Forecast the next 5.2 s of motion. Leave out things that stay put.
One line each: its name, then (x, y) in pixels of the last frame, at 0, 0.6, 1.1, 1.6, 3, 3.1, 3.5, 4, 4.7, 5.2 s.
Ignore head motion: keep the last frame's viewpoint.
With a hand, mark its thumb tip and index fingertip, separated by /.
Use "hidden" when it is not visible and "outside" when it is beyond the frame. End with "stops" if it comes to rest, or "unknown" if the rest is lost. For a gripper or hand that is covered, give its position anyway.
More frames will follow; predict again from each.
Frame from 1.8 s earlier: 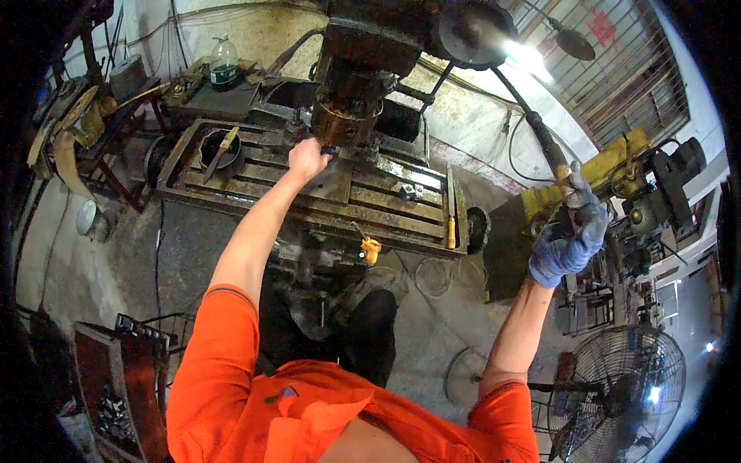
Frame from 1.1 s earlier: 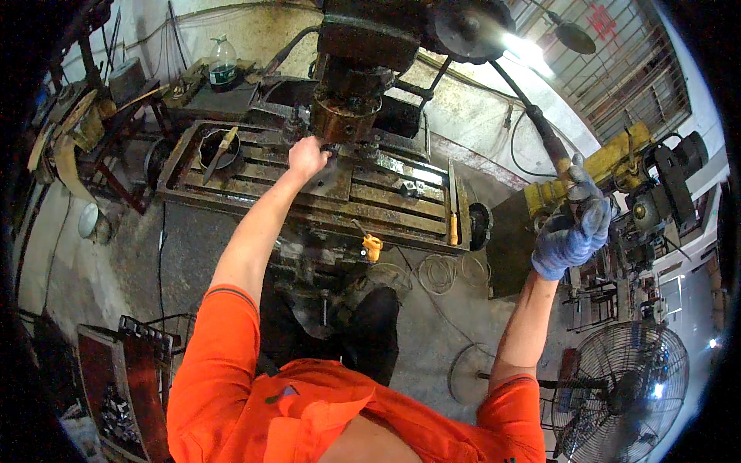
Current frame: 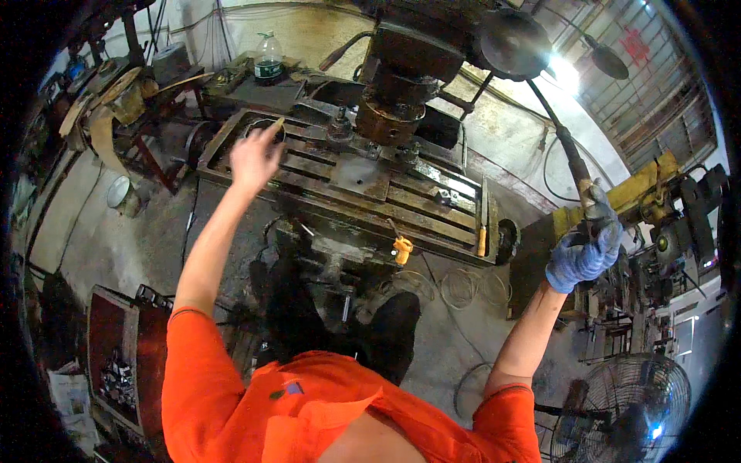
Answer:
wooden-handled brush: (269, 135) (315, 149) (354, 151) (353, 152) (262, 139) stops
long drill feed lever: (570, 148) (570, 149) (568, 148) (562, 149) (564, 165) (571, 162) (576, 147) (611, 121) (626, 94) (626, 94)
left hand: (285, 147)/(282, 128) (296, 154)/(297, 151) (344, 151)/(343, 148) (342, 154)/(342, 151) (191, 189)/(183, 175) (131, 242)/(122, 234) (116, 348)/(109, 344) (131, 370)/(120, 370) (122, 363)/(113, 361) (145, 232)/(149, 218)
right hand: (612, 225)/(595, 205) (610, 221)/(594, 203) (615, 228)/(592, 214) (602, 234)/(586, 204) (581, 227)/(584, 206) (587, 230)/(595, 213) (597, 213)/(619, 194) (630, 171)/(645, 147) (450, 253)/(446, 252) (391, 251)/(393, 252)

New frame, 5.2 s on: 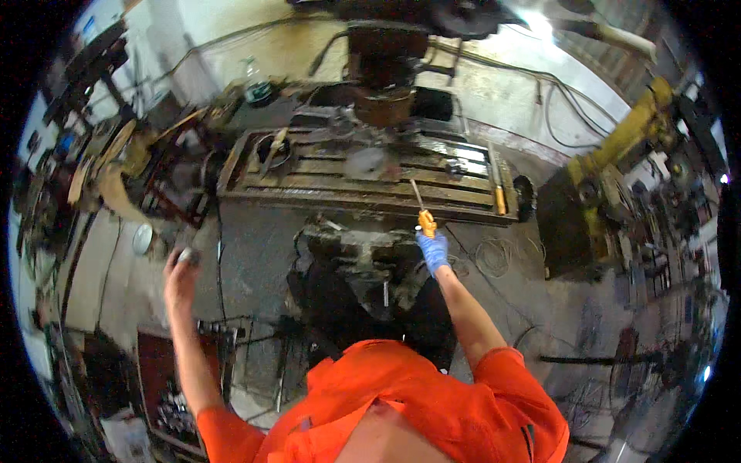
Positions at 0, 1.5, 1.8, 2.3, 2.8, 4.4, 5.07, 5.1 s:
long drill feed lever: (585, 29) (585, 29) (585, 29) (585, 29) (585, 29) (543, 85) (543, 95) (545, 98)
orange air blow gun: (426, 221) (425, 223) (444, 182) (424, 225) stops
small metal block: (189, 256) (353, 192) (372, 154) (357, 156) (378, 143) (373, 142) hidden hidden
left hand: (182, 260)/(183, 247) (349, 186)/(355, 188) (367, 152)/(365, 151) (358, 162)/(358, 151) (378, 152)/(377, 146) (374, 148)/(367, 141) (325, 174)/(323, 162) (319, 178)/(318, 167)
right hand: (418, 231)/(420, 232) (426, 242)/(446, 242) (433, 199)/(434, 190) (424, 230)/(433, 224) (473, 240)/(476, 234) (601, 152)/(588, 131) (596, 158)/(578, 159) (596, 159)/(578, 160)

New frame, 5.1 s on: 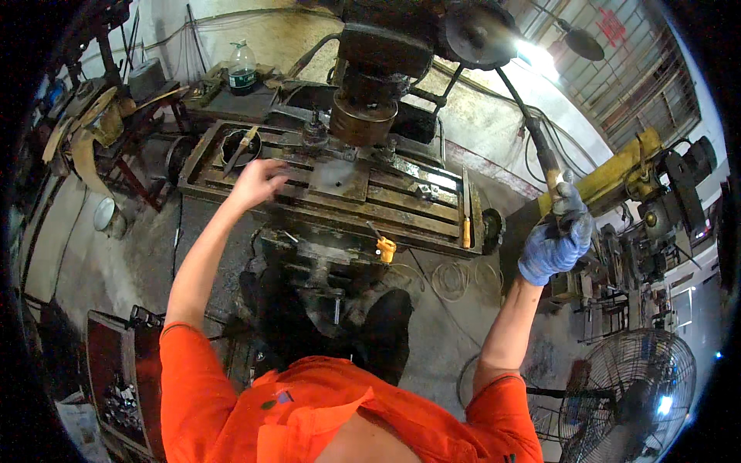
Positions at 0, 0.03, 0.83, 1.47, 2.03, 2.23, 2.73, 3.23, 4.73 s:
long drill feed lever: (538, 140) (540, 143) (528, 150) (543, 144) (563, 124) (571, 115) (597, 85) stops
orange air blow gun: (386, 248) (386, 248) (386, 248) (386, 248) (386, 248) (386, 248) (386, 248) (392, 245) (366, 183)
small metal block: hidden hidden hidden hidden hidden hidden hidden (113, 271) (229, 206)
left hand: (291, 180)/(291, 167) (284, 183)/(285, 171) (170, 206)/(168, 197) (95, 341)/(86, 327) (131, 379)/(124, 381) (126, 377)/(126, 377) (111, 376)/(104, 377) (104, 264)/(108, 262) (240, 207)/(233, 215)
right hand: (581, 216)/(561, 212) (580, 216)/(561, 213) (558, 229)/(541, 211) (576, 207)/(578, 197) (605, 169)/(606, 180) (627, 159)/(632, 148) (559, 200)/(561, 193) (378, 251)/(384, 254) (364, 198)/(378, 202)

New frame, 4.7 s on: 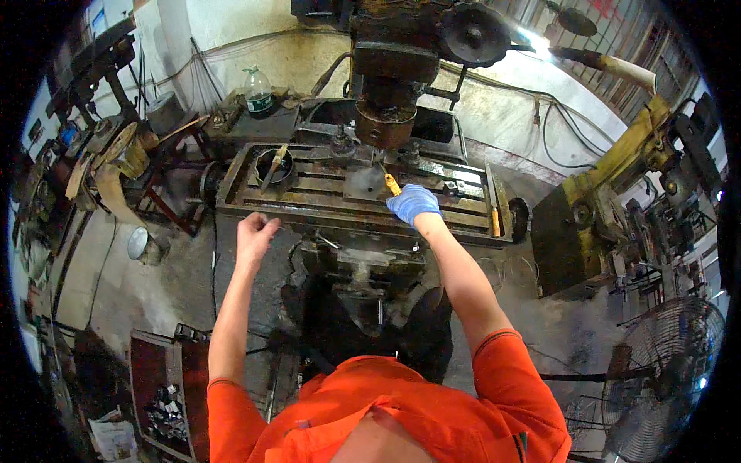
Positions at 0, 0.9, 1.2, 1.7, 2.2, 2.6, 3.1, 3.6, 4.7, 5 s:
wooden-handled brush: (274, 167) (274, 167) (274, 167) (274, 167) (274, 167) (274, 167) (274, 167) (269, 167) (358, 163) (355, 167)
long drill feed lever: (582, 57) (582, 57) (582, 57) (582, 57) (576, 47) (544, 107) (541, 110) (540, 108) (540, 123) (536, 124)
orange air blow gun: (393, 185) (440, 201) (413, 238) (419, 245) stops
small metal block: (266, 221) (366, 169) (361, 173) (373, 162) (371, 158) (371, 160) (369, 160) hidden hidden hidden
left hand: (277, 220)/(271, 229) (371, 178)/(362, 171) (360, 179)/(360, 170) (373, 170)/(372, 159) (370, 167)/(361, 161) (370, 168)/(359, 165) (370, 166)/(361, 159) (268, 184)/(260, 169) (348, 166)/(348, 162) (340, 171)/(341, 170)
right hand: (392, 200)/(406, 202) (430, 215)/(430, 210) (408, 250)/(414, 243) (462, 246)/(465, 237) (644, 70)/(635, 55) (611, 173)/(591, 158) (599, 177)/(584, 169) (598, 171)/(580, 163) (594, 193)/(571, 179) (579, 190)/(566, 168)

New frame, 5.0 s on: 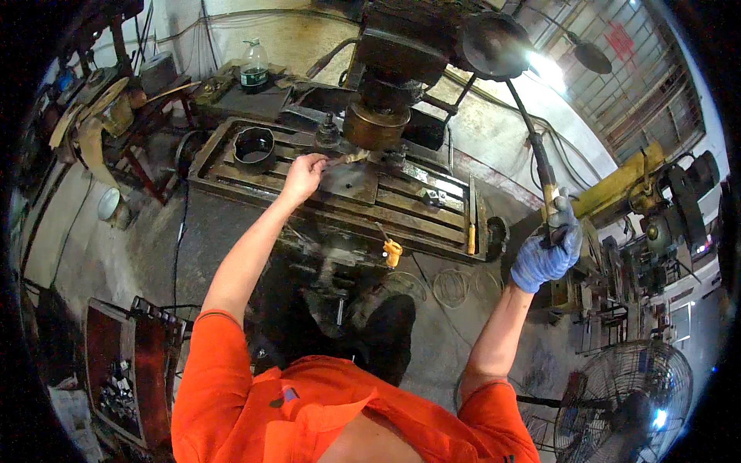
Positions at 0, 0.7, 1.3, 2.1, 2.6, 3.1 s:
wooden-handled brush: (339, 160) (259, 142) stops
long drill feed lever: (540, 152) (535, 156) (564, 154) (593, 131) (600, 112) (600, 112)
small metal block: hidden hidden hidden hidden (87, 338) (87, 248)
left hand: (323, 161)/(325, 160) (254, 164)/(252, 151) (104, 265)/(94, 261) (122, 353)/(115, 352) (85, 340)/(85, 336) (80, 252)/(85, 246)
right hand: (571, 228)/(561, 202) (568, 234)/(553, 210) (592, 228)/(591, 212) (640, 182)/(650, 168) (558, 225)/(558, 213) (373, 254)/(381, 253)

